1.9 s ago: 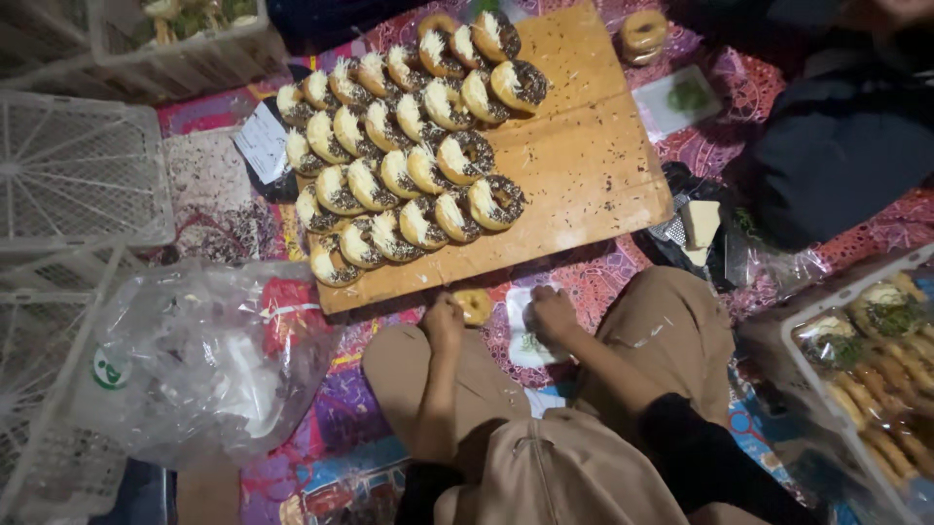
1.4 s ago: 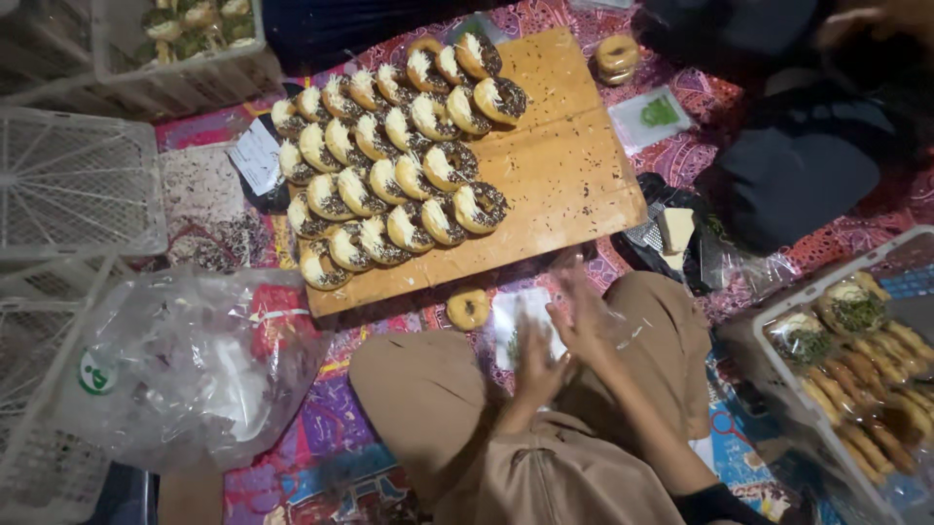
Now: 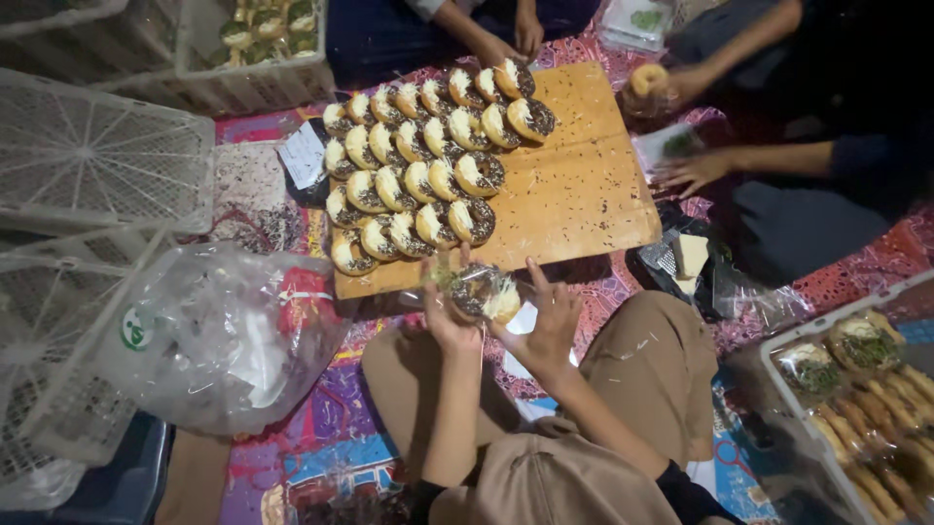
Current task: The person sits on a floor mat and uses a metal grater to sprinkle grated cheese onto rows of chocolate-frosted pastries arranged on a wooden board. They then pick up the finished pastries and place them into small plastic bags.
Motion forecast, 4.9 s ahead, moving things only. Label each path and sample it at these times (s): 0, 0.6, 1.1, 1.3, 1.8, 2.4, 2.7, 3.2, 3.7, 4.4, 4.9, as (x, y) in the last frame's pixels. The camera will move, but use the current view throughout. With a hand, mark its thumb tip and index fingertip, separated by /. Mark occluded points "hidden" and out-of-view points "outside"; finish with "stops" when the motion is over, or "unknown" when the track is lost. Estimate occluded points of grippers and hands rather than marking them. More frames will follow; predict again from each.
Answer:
chocolate and cheese donut: (485, 296) (466, 305) (490, 319) (503, 327) (436, 356) (477, 304) (486, 303) stops
chocolate and cheese donut: (471, 220) (471, 220) (471, 220) (471, 220) (471, 220) (471, 220) (471, 220) (471, 220) (487, 218) (500, 305) (463, 291)
small clear bag with green logo: (455, 284) (464, 306) (507, 349) (504, 328) (436, 356) (477, 303) (486, 303) stops
small clear bag with green logo: hidden hidden hidden hidden hidden (527, 348) (531, 342) (536, 314) (385, 310) (461, 289) (449, 287)
left hand: (426, 287)/(429, 263) (466, 311)/(471, 285) (500, 353)/(496, 345) (486, 354)/(485, 350) (403, 344)/(396, 346) (469, 320)/(458, 307) (509, 312)/(478, 289) (537, 328)/(534, 308) (360, 314)/(371, 302) (425, 298)/(449, 269) (467, 295)/(466, 261)
right hand: (485, 321)/(529, 258) (491, 300)/(512, 257) (517, 348)/(506, 338) (512, 357)/(507, 343) (460, 337)/(463, 320) (524, 340)/(526, 335) (545, 332)/(545, 333) (549, 317)/(555, 285) (489, 249)/(519, 199) (493, 332)/(539, 258) (509, 313)/(517, 249)

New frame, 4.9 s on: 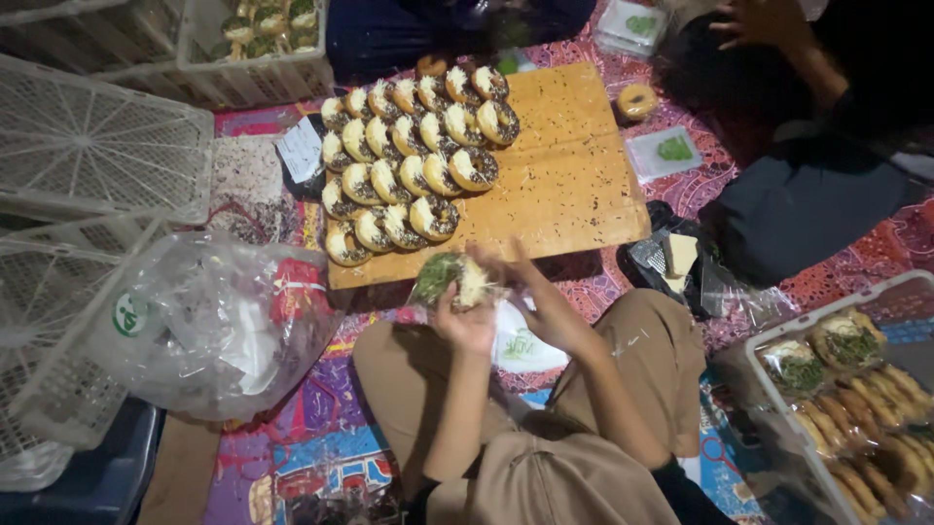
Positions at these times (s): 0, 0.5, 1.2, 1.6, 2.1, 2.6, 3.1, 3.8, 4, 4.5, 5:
chocolate and cheese donut: (455, 281) (523, 346) (511, 319) (496, 321) (492, 337) (457, 337) (470, 320) (429, 352) (420, 330) (475, 299) (473, 289)
small clear bag with green logo: (444, 281) (523, 347) (510, 315) (495, 322) (492, 337) (465, 335) (471, 321) (429, 352) (420, 330) (475, 299) (473, 289)
left hand: (462, 290)/(461, 258) (512, 322)/(500, 302) (499, 338)/(497, 327) (489, 347)/(489, 334) (483, 356)/(488, 343) (458, 362)/(461, 351) (475, 349)/(475, 337) (402, 302)/(403, 306) (384, 331)/(386, 337) (458, 307)/(448, 314) (538, 327)/(528, 302)
right hand: (501, 307)/(509, 245) (533, 305)/(524, 260) (490, 353)/(502, 340) (518, 346)/(515, 330) (498, 363)/(496, 349) (548, 325)/(541, 309) (489, 354)/(487, 335) (482, 356)/(462, 298) (444, 326)/(449, 333) (511, 313)/(516, 314) (558, 346)/(551, 341)

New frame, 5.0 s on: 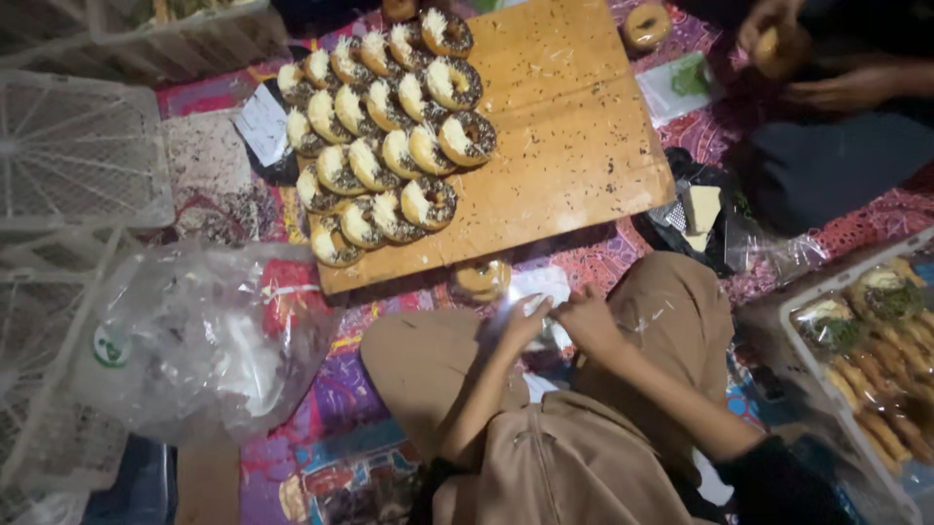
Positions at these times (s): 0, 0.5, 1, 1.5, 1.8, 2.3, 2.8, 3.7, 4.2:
chocolate and cheese donut: (428, 201) (428, 201) (461, 201) (466, 307) (432, 291) (532, 363) (478, 387) (477, 284) (477, 297)
small clear bag with green logo: (537, 309) (355, 321) (372, 312) (442, 291) (422, 291) (532, 361) (479, 382) (477, 284) (477, 297)
left hand: (545, 309)/(532, 283) (337, 303)/(339, 294) (334, 324)/(357, 297) (411, 291)/(443, 251) (425, 282)/(430, 254) (488, 333)/(482, 323) (457, 373)/(455, 364) (463, 285)/(449, 283) (476, 298)/(472, 280)
right hand: (566, 322)/(559, 316) (422, 245)/(455, 202) (460, 242)/(502, 174) (472, 337)/(512, 258) (477, 305)/(478, 251) (525, 306)/(501, 289) (595, 299)/(580, 269) (480, 285)/(503, 273) (490, 305)/(498, 278)

